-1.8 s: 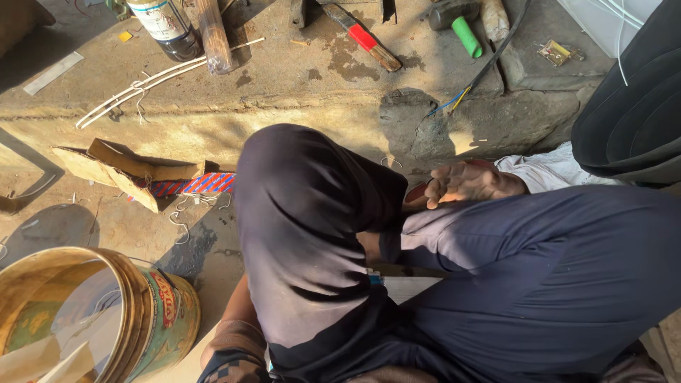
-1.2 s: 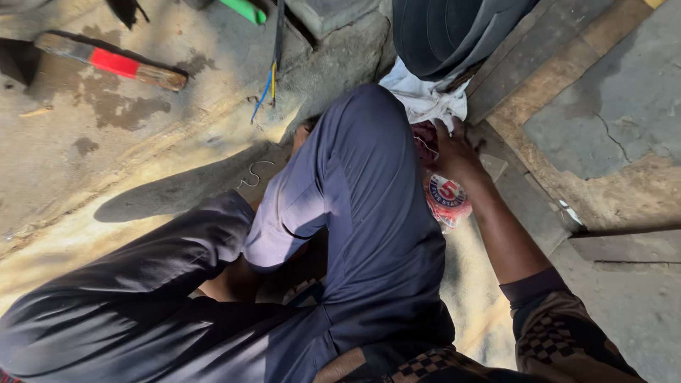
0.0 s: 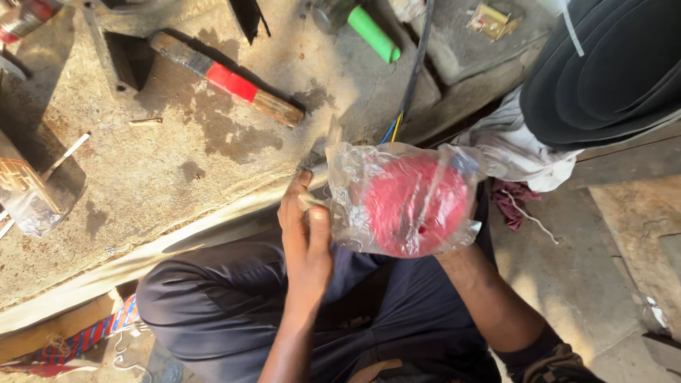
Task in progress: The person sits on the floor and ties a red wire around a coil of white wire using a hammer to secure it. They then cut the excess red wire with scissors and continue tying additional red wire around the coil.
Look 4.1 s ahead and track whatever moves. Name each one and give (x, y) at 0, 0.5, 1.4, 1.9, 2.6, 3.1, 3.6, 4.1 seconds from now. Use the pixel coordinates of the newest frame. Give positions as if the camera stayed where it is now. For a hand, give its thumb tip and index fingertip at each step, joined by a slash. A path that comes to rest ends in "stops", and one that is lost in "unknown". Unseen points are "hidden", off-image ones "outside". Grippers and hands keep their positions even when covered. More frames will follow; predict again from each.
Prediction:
red tying cord coil in clear plastic bag: (413, 202) (404, 194) (380, 206) (372, 213) (374, 216) (364, 215) (368, 209) (377, 204)
left hand: (320, 209)/(318, 189) (293, 219)/(289, 216) (348, 245)/(342, 217) (360, 248)/(344, 224) (393, 261)/(339, 239) (380, 260)/(356, 236) (373, 248)/(348, 217) (387, 247)/(368, 217)
right hand: (463, 174)/(417, 157) (458, 166)/(419, 159) (430, 189)/(411, 174) (440, 215)/(446, 206) (421, 222)/(422, 207) (411, 233)/(409, 226) (407, 241)/(405, 237) (411, 245)/(434, 209)

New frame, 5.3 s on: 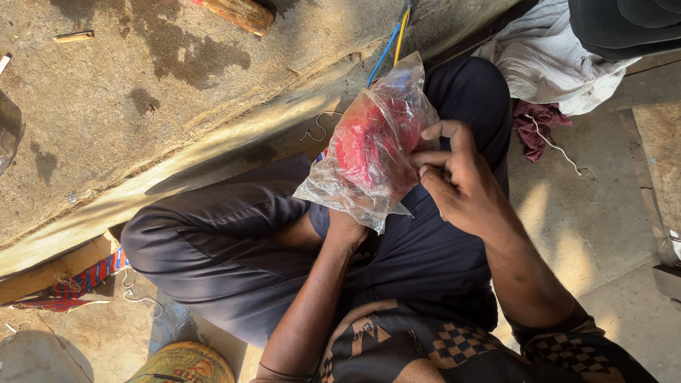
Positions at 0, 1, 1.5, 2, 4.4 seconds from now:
red tying cord coil in clear plastic bag: (376, 146) (388, 148) (384, 153) (388, 153) outside
left hand: (375, 190)/(362, 163) (395, 204)/(371, 163) (389, 207)/(369, 166) (392, 208)/(363, 166) (350, 174)/(321, 137)
right hand: (423, 172)/(433, 135) (410, 178)/(444, 147) (418, 177)/(454, 159) (433, 178)/(465, 160) unknown

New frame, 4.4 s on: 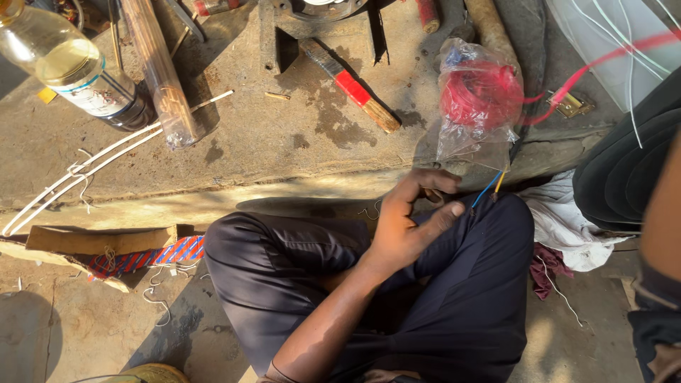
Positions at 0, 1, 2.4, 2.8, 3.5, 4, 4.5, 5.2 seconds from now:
left hand: (458, 209)/(448, 184) (277, 256)/(279, 256) (292, 30)/outside outside (321, 26)/outside outside outside outside

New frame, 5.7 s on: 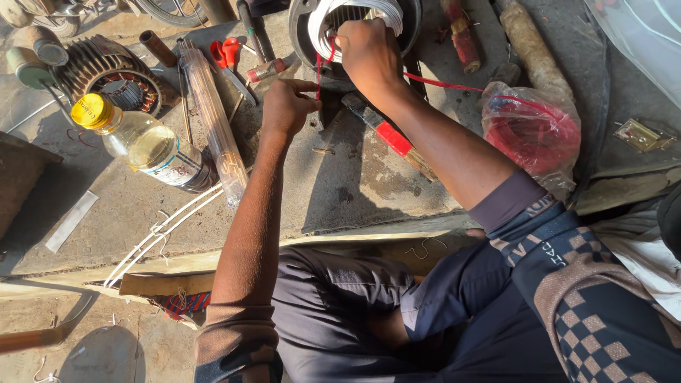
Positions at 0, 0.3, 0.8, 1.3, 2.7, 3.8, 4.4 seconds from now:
left hand: (318, 107)/(314, 88) (307, 125)/(307, 110) (335, 144)/(333, 130) (365, 173)/(359, 166) (342, 54)/(341, 67) (335, 68)/(334, 86) (312, 75)/(332, 99)
right hand: (342, 33)/(345, 40) (349, 47)/(348, 58) (332, 52)/(340, 56) (339, 73)/(345, 94) (347, 134)/(355, 138) (350, 148)/(355, 150) (351, 154)/(363, 164)

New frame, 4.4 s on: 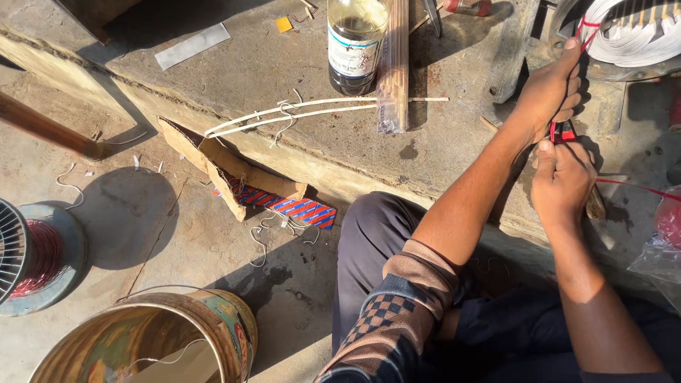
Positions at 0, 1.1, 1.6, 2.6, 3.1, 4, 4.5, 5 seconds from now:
red tying cord coil in clear plastic bag: (669, 221) (655, 206) outside stops
rubber mallet with green handle: hidden outside outside outside outside (658, 68) (627, 92) (596, 34)
left hand: (575, 40)/(570, 78) (580, 41)/(545, 72) (577, 51)/(553, 82) (584, 48)/(567, 83) (570, 45)/(566, 80) (553, 54)/(564, 80) (586, 82)/(558, 92) (584, 106)/(569, 92)
right hand: (543, 146)/(540, 162) (653, 241)/outside outside outside outside/(662, 51) (675, 55)/(605, 65) (634, 83)/(625, 90) (592, 76)/(636, 55)

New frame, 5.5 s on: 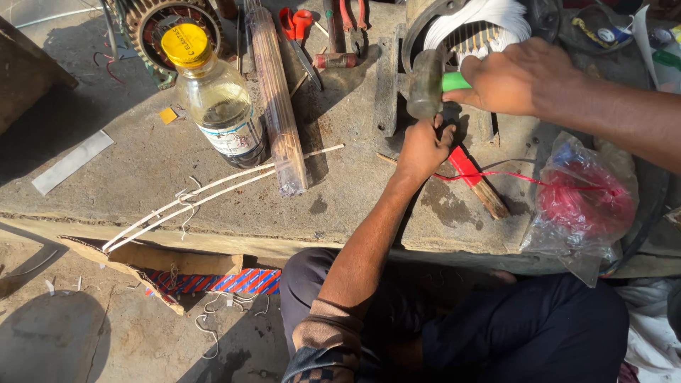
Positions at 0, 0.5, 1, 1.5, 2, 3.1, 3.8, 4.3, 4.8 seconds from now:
rubber mallet with green handle: (445, 83) (544, 78) (478, 55) (477, 43) (497, 92) (436, 106) (475, 110) (496, 68) (485, 56)
left hand: (454, 128)/(442, 128) (446, 126)/(432, 121) (429, 137)/(425, 129) (449, 134)/(438, 126) (450, 132)/(439, 120) (467, 117)/(453, 115) (463, 135)/(455, 121) (465, 134)/(455, 116) (467, 134)/(453, 123)
right hand: (451, 112)/(479, 85) (546, 90)/(490, 106) (512, 64)/(461, 77) (493, 47)/(446, 58) (503, 79)/(449, 85) (439, 117)/(470, 87) (470, 111)/(494, 100) (520, 76)/(463, 90) (502, 73)/(448, 85)

